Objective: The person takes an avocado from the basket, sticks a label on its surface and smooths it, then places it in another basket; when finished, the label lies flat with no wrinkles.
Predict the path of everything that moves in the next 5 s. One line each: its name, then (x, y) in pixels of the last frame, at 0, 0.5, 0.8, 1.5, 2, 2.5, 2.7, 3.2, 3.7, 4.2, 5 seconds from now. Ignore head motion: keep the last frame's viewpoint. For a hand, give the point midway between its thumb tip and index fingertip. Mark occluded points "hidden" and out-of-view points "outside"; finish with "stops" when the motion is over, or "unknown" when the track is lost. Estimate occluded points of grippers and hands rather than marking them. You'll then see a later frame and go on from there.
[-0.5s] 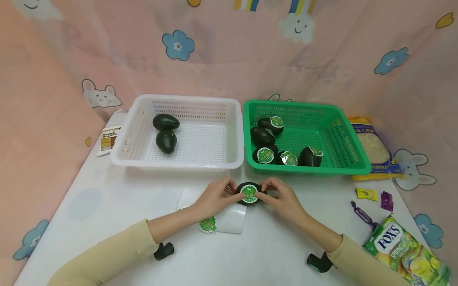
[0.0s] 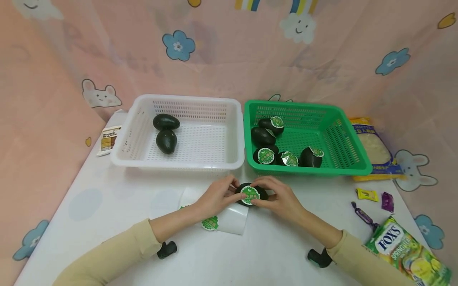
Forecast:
dark green avocado: (251, 195) (250, 192) (249, 196) (292, 143) stops
dark green avocado: (167, 141) (167, 141) (167, 141) (167, 141) (167, 141) (167, 141) (164, 143) (183, 143) (263, 204) (261, 201) (263, 230)
round green sticker: (250, 195) (248, 192) (245, 195) (297, 139) stops
round green sticker: (210, 222) (210, 222) (210, 222) (210, 222) (210, 222) (210, 222) (210, 222) (210, 222) (210, 222) (210, 222) (214, 208)
left hand: (244, 194) (249, 194) (250, 196) (286, 147) (197, 175) (189, 172) (188, 174) (188, 174) (188, 172) (189, 171) (207, 210)
right hand: (253, 195) (252, 192) (268, 178) (270, 173) (242, 186) (172, 133) (164, 140) (184, 145) (260, 200) (258, 200) (236, 206)

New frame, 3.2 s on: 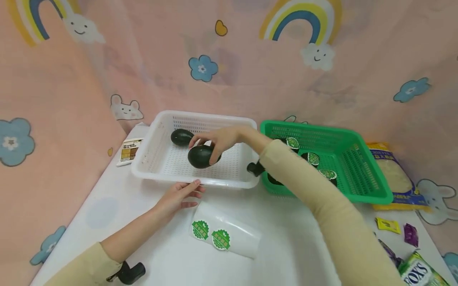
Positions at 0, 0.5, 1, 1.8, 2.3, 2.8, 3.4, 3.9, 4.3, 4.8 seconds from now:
dark green avocado: (203, 156) (282, 223) (280, 220) (290, 248) (290, 248) (290, 248) (283, 244) (266, 223) stops
round green sticker: (220, 240) (220, 240) (220, 240) (228, 225) (232, 216) (267, 200) (285, 208) (266, 224) (266, 223) (262, 224)
round green sticker: (200, 230) (200, 230) (200, 230) (204, 222) (207, 217) hidden hidden hidden hidden hidden
glossy white sticker backing sheet: (225, 231) (225, 231) (225, 231) (231, 230) (223, 232) (216, 224) (206, 225) stops
left hand: (204, 187) (204, 185) (204, 184) (220, 226) (219, 224) (219, 220) (276, 244) (264, 226) stops
right hand: (202, 158) (275, 219) (273, 219) (252, 224) (242, 218) (274, 204) (293, 209) (275, 221) (273, 221) (269, 223)

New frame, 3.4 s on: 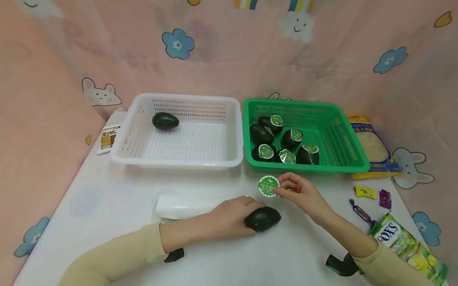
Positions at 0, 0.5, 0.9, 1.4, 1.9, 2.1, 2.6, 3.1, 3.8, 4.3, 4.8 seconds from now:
dark green avocado: (263, 218) (248, 201) (249, 201) (249, 201) (261, 186) (283, 145) stops
dark green avocado: (165, 121) (165, 121) (165, 121) (165, 121) (165, 121) (165, 121) (165, 121) (165, 121) (159, 143) (236, 164) (255, 198)
round green sticker: (268, 186) (250, 202) (251, 202) (247, 203) (257, 184) (280, 141) hidden hidden (291, 142) stops
left hand: (260, 220) (248, 204) (251, 201) (247, 202) (261, 186) (279, 150) (257, 178) (192, 168) stops
right hand: (276, 186) (259, 199) (257, 199) (254, 202) (279, 170) (280, 169) (272, 175) (189, 130) (162, 141) (238, 165) (256, 196)

